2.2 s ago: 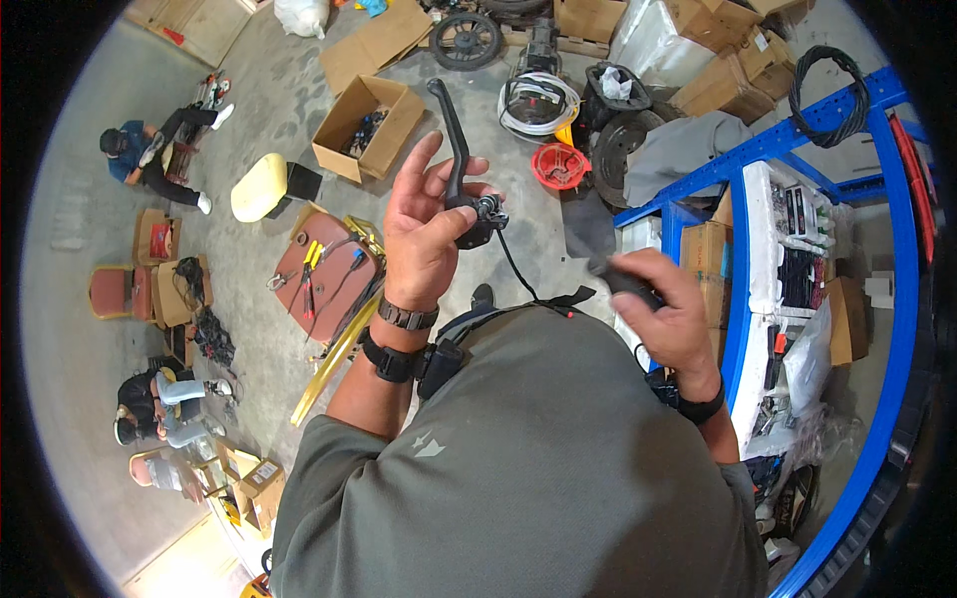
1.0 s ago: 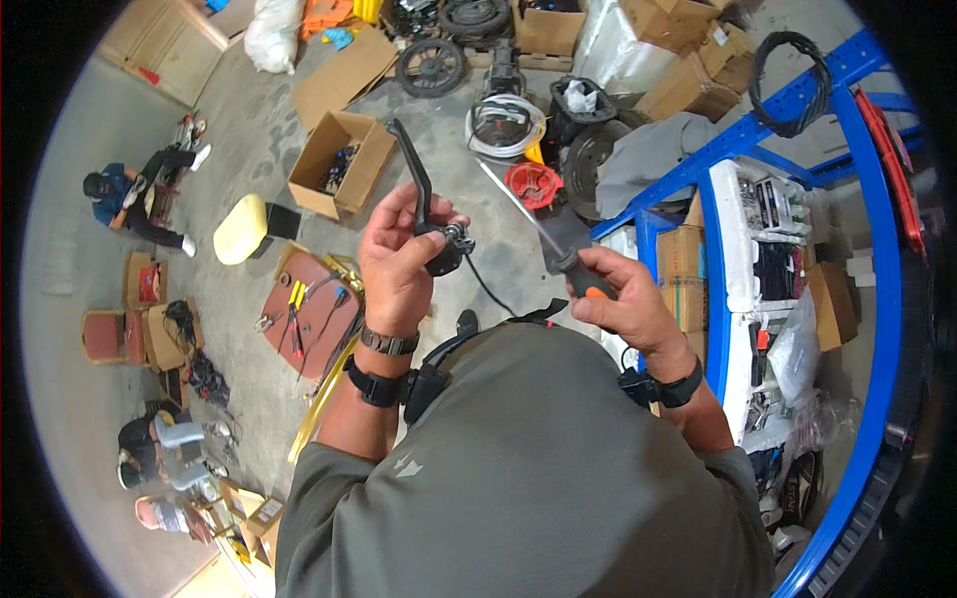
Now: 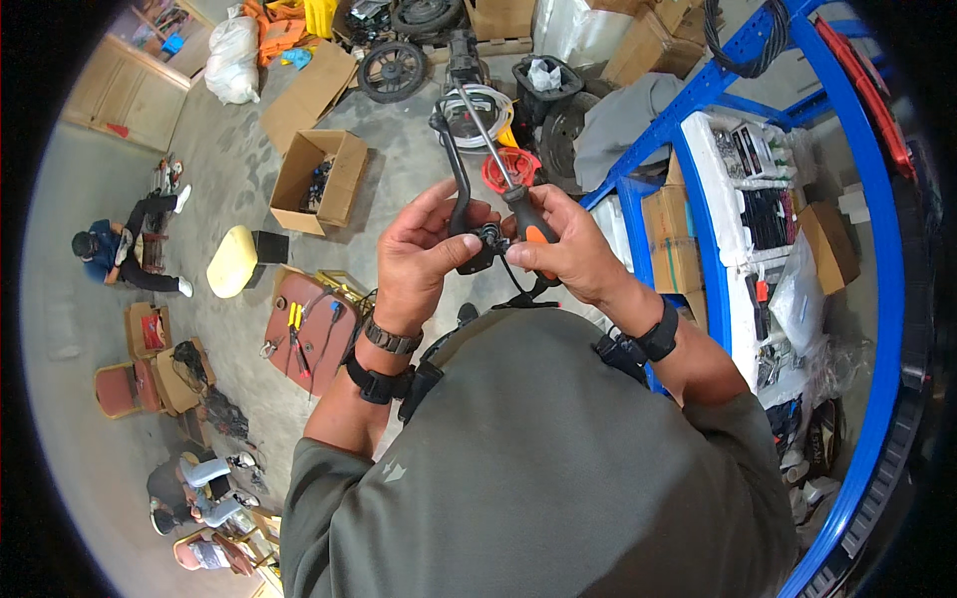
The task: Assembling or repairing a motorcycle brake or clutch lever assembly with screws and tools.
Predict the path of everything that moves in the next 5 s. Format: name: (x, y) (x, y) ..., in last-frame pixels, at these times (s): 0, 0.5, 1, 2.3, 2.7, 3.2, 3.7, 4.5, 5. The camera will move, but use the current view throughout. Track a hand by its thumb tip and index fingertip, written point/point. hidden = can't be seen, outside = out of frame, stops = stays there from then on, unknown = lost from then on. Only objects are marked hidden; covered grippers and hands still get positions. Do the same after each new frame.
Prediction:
black brake lever with wire: (462, 226) (472, 242) (411, 232) (395, 239) (391, 246) (388, 241) (397, 255) (389, 246) (388, 249)
black and orange screwdriver: (517, 197) (523, 204) (531, 263) (549, 235) (526, 267) (565, 225) (551, 266) (553, 297) (554, 293)
left hand: (478, 245)/(459, 181) (495, 275)/(490, 238) (441, 243)/(436, 224) (434, 261)/(419, 226) (428, 259)/(418, 228) (429, 257)/(418, 228) (435, 264)/(429, 235) (420, 252)/(417, 226) (432, 258)/(413, 226)
right hand: (510, 254)/(509, 201) (517, 257)/(514, 214) (549, 290)/(532, 258) (555, 282)/(546, 248) (549, 288)/(535, 253) (560, 274)/(547, 237) (574, 280)/(560, 241) (574, 318)/(559, 284) (577, 316)/(563, 281)

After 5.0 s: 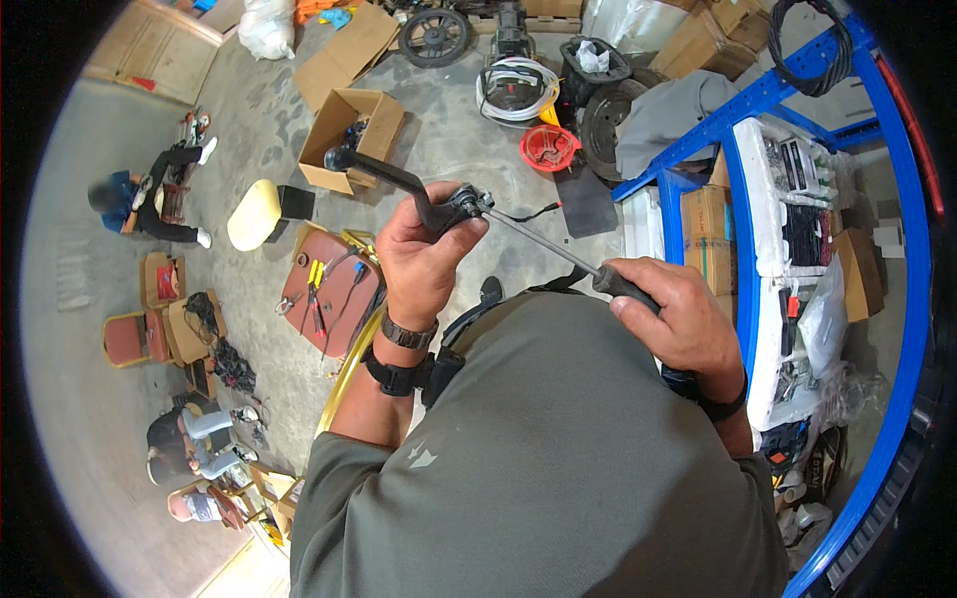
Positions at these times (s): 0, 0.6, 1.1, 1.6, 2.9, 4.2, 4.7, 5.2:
black brake lever with wire: (434, 212) (425, 233) (420, 233) (421, 230) (427, 232) hidden (426, 221) (426, 210)
black and orange screwdriver: (604, 278) (596, 280) (591, 276) (591, 277) (583, 277) (584, 278) (582, 273) (575, 280)
right hand: (625, 306)/(614, 267) (616, 308)/(604, 277) (611, 301)/(595, 265) (606, 301)/(593, 266) (601, 298)/(583, 271) (601, 287)/(578, 289) (597, 292)/(579, 279) (587, 303)/(574, 282)

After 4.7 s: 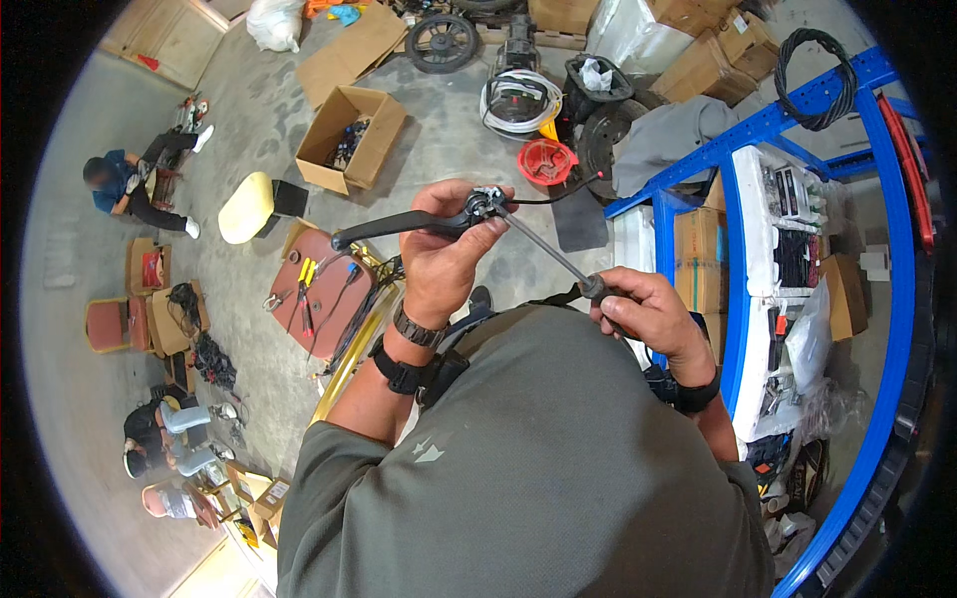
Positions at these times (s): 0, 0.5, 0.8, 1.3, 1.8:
black brake lever with wire: (447, 224) (447, 214) (428, 194) (489, 193) (530, 256)
black and orange screwdriver: (591, 286) (583, 292) (562, 289) (548, 317) (576, 371)
left hand: (500, 227)/(483, 190) (495, 217)/(477, 186) (477, 209)/(463, 177) (524, 228)/(516, 198) (550, 298)/(554, 267)
right hand: (605, 304)/(586, 291) (594, 314)/(582, 294) (565, 313)/(561, 286) (548, 336)/(551, 316) (567, 390)/(570, 365)

